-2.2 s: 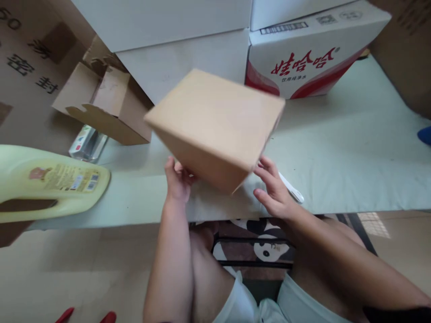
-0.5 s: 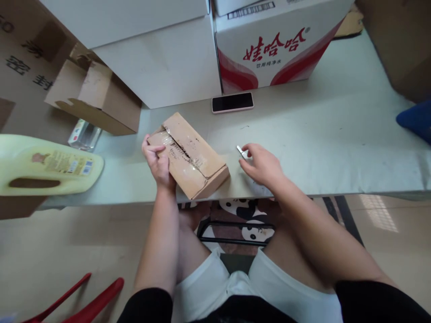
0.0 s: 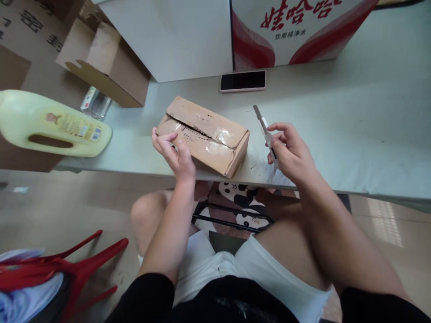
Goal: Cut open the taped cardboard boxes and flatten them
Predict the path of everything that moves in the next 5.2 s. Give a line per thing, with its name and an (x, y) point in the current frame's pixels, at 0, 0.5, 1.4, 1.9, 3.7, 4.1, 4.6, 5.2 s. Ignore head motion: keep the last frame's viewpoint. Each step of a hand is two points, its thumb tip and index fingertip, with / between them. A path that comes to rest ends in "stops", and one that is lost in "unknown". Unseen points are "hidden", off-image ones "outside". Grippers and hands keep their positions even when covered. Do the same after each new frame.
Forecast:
white utility knife: (267, 135) (270, 114) (257, 162) (260, 172) (256, 127) stops
left hand: (178, 140)/(175, 138) (181, 142)/(178, 138) (183, 145)/(179, 139) (181, 146)/(179, 138) (154, 153)/(176, 145) (151, 153)/(162, 152) (172, 160)/(177, 160) (190, 164)/(192, 162)
right hand: (270, 139)/(265, 132) (259, 149)/(269, 113) (243, 168)/(242, 169) (244, 174)/(243, 174) (231, 172)/(230, 141) (232, 164)/(230, 140) (244, 139)/(240, 151) (246, 139)/(246, 142)

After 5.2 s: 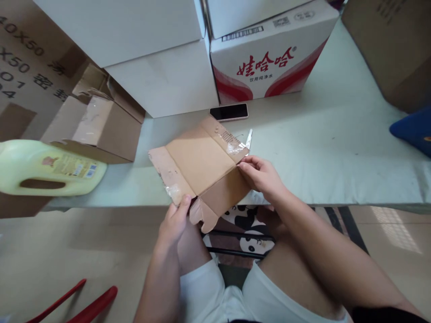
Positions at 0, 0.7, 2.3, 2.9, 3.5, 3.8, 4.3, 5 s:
small taped brown cardboard box: (202, 170) (207, 173) hidden hidden hidden hidden (337, 47) (337, 47)
small brown cardboard box with dotted print: (98, 128) (98, 128) (98, 128) (98, 128) (107, 142) (114, 151) (162, 148) (192, 153)
left hand: (187, 193)/(190, 190) (199, 193)/(194, 180) (195, 195)/(197, 185) (124, 170)/(120, 161) unknown
right hand: (237, 165)/(239, 167) (237, 182)/(237, 169) unknown

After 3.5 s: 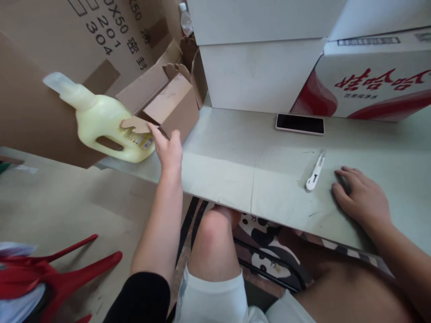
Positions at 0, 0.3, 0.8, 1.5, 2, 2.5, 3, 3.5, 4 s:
small brown cardboard box with dotted print: (184, 118) (197, 129) (259, 142) (322, 162) (328, 186) (341, 166) (313, 154) (321, 121) (294, 149)
right hand: (334, 181)/(333, 173) (335, 182)/(333, 174) (272, 201)/(268, 179) (361, 228)/(370, 221) (400, 211)/(385, 206) (386, 189)/(421, 162) (367, 177)/(360, 154) (336, 185)/(338, 155) (323, 175)/(320, 166)

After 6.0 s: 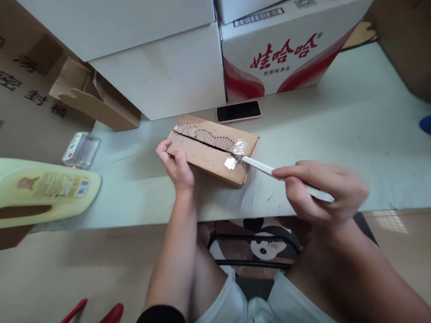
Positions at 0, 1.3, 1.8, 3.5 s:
white utility knife: (283, 176) (339, 169) (271, 148) (270, 144)
right hand: (283, 175)/(267, 182) (357, 164)/(327, 166) (270, 158)/(270, 143) (258, 178)/(262, 144)

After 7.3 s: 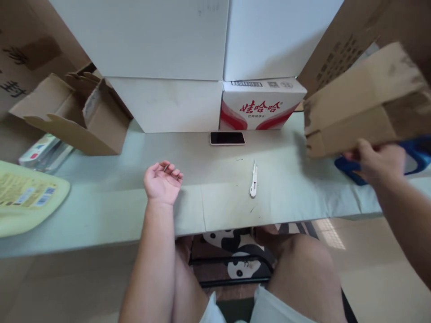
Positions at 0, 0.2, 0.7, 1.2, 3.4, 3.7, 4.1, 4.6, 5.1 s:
small brown cardboard box with notched flaps: (75, 115) (75, 115) (75, 115) (93, 132) (191, 157) (208, 167) (203, 168) (198, 188) (200, 200)
left hand: (157, 164)/(164, 164) (151, 164)/(158, 166) (92, 185)/(95, 186) (69, 198)/(70, 202) unknown

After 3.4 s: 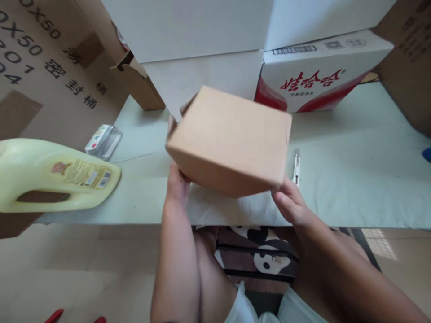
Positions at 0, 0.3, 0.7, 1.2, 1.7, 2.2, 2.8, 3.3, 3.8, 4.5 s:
small brown cardboard box with notched flaps: (230, 142) (247, 154) (240, 156) (233, 177) (235, 190) (235, 177) (239, 179) stops
white utility knife: (296, 168) (296, 168) (296, 168) (296, 168) (296, 168) (287, 165) (285, 176) (289, 164) (292, 195) (292, 204)
right hand: (276, 193)/(256, 167) (288, 178)/(301, 145) (268, 181)/(263, 163) (261, 190)/(249, 175) (281, 181)/(282, 169) (288, 179)/(286, 168) (280, 179)/(281, 175) (291, 159)/(293, 159) (293, 199)/(286, 200) (287, 200)/(275, 208)

